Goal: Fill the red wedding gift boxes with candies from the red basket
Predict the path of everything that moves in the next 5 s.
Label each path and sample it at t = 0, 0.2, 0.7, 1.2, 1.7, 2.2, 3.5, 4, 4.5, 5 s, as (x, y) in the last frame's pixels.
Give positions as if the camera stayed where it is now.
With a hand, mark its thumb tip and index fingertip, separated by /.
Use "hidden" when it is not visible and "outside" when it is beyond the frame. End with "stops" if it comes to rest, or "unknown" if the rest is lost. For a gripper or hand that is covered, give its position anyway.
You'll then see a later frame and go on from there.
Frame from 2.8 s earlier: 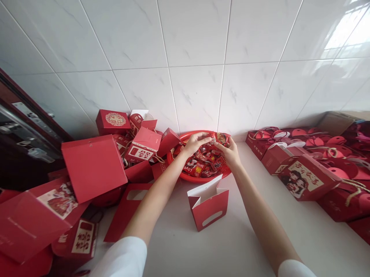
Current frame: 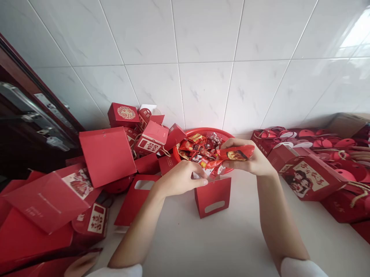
red gift box with window: (213, 195) (214, 194) (214, 191) (213, 192) (213, 192) (213, 188) (217, 177) (219, 177) (225, 180) outside
handful of red and gold wrapped candies: (232, 155) (230, 158) (226, 155) (217, 176) hidden hidden (218, 191) (220, 190) (225, 195) hidden
left hand: (209, 182)/(208, 184) (212, 192)/(215, 178) (210, 189)/(212, 172) (209, 191)/(212, 169) (209, 186)/(215, 168) (204, 180)/(213, 170) (202, 155)/(202, 150) (204, 159)/(205, 148) (210, 158)/(211, 159) (205, 156)/(207, 154)
right hand: (221, 165)/(223, 155) (221, 168)/(219, 159) (220, 162)/(223, 154) (213, 185)/(204, 179) (210, 176)/(210, 181) (216, 165)/(215, 165) (226, 141)/(216, 147) (221, 148)/(218, 150) (231, 156)/(226, 159) outside

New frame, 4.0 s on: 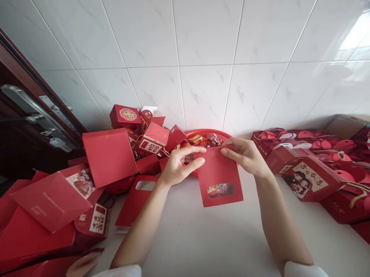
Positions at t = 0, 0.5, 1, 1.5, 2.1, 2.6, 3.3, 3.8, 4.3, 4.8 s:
red gift box with window: (219, 177) (224, 180) outside (352, 215) (332, 212) stops
red gift box with window: (110, 157) (110, 157) (110, 157) (110, 157) (110, 157) (113, 157) (106, 150) (207, 195) (209, 189) (206, 198)
left hand: (204, 159)/(206, 149) (211, 159)/(212, 160) (205, 157)/(207, 155) (194, 154)/(197, 154) (165, 141)/(168, 136) (110, 141)/(94, 135) (122, 145)/(63, 114) (186, 202)/(214, 161) (204, 170)/(206, 166) (206, 178)/(205, 178)
right hand: (221, 149)/(218, 151) (231, 157)/(226, 160) outside outside unknown

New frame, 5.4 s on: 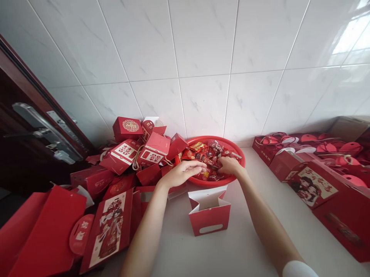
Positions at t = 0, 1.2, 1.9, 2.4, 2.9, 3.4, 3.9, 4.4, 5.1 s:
left hand: (203, 170)/(209, 168) (212, 183)/(218, 165) (212, 184)/(219, 181) (214, 181)/(220, 178) (212, 160)/(212, 150) (210, 161)/(213, 147) (214, 154)/(213, 151) stops
right hand: (220, 171)/(219, 167) (217, 159)/(220, 162) (218, 155)/(220, 158) (223, 148)/(221, 150) (223, 147)/(217, 148) (217, 154)/(217, 151) (223, 150)/(224, 146) (224, 144)/(220, 146) (218, 154)/(219, 151)

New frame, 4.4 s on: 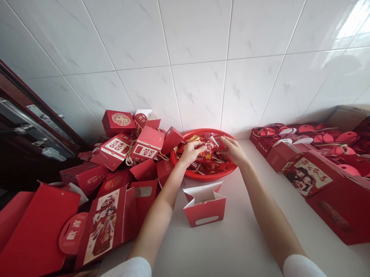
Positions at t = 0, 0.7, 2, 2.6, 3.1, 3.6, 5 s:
handful of red and white wrapped candies: (219, 144) (217, 147) (228, 140) (223, 141) (222, 140) (225, 139) (227, 139)
left hand: (209, 147)/(207, 144) (210, 148)/(209, 144) (204, 149)/(209, 145) (207, 140)/(209, 137) (208, 143)/(211, 143) (201, 161)/(212, 155) (205, 161)/(209, 160)
right hand: (219, 137)/(216, 139) (213, 147)/(215, 144) (226, 136)/(226, 137) (220, 138)/(220, 139) (221, 137)/(221, 139) stops

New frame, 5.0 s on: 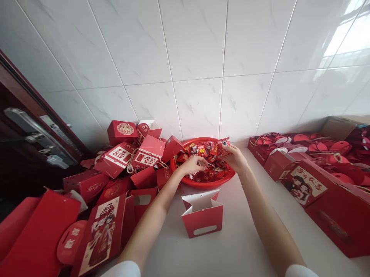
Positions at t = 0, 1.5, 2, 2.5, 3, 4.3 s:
handful of red and white wrapped candies: (224, 148) (209, 154) (211, 150) (213, 148) (213, 150) (215, 167)
left hand: (204, 169)/(208, 168) (201, 159)/(203, 153) (199, 154)/(199, 152) (202, 154)/(198, 152) (204, 159)/(204, 149) (195, 202)/(204, 196)
right hand: (221, 145)/(221, 146) (205, 153)/(206, 152) (209, 149)/(210, 147) (209, 149)/(209, 147) (210, 150)/(212, 147) (215, 168)/(218, 160)

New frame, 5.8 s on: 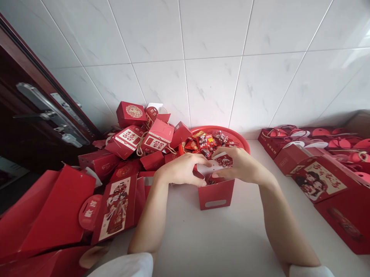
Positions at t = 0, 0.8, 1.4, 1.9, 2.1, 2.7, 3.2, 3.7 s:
red gift box with window: (216, 190) (215, 190) (215, 191) (214, 188) (210, 181) (215, 174) (218, 174) (220, 174)
handful of red and white wrapped candies: (220, 168) (216, 177) (216, 203) (214, 201) (205, 196) (215, 193) (218, 191) (221, 190)
left hand: (205, 184)/(215, 170) (204, 185)/(214, 171) (203, 183)/(216, 172) (204, 179)/(215, 168) (205, 161)/(213, 159) (203, 146)/(202, 130) (206, 151)/(208, 142) (207, 151)/(209, 149)
right hand: (212, 174)/(212, 162) (214, 176)/(204, 177) (213, 176)/(206, 186) (219, 164)/(213, 166) (222, 154)/(216, 146) (227, 145)/(221, 145) (236, 139)/(226, 146) (230, 145)/(227, 146)

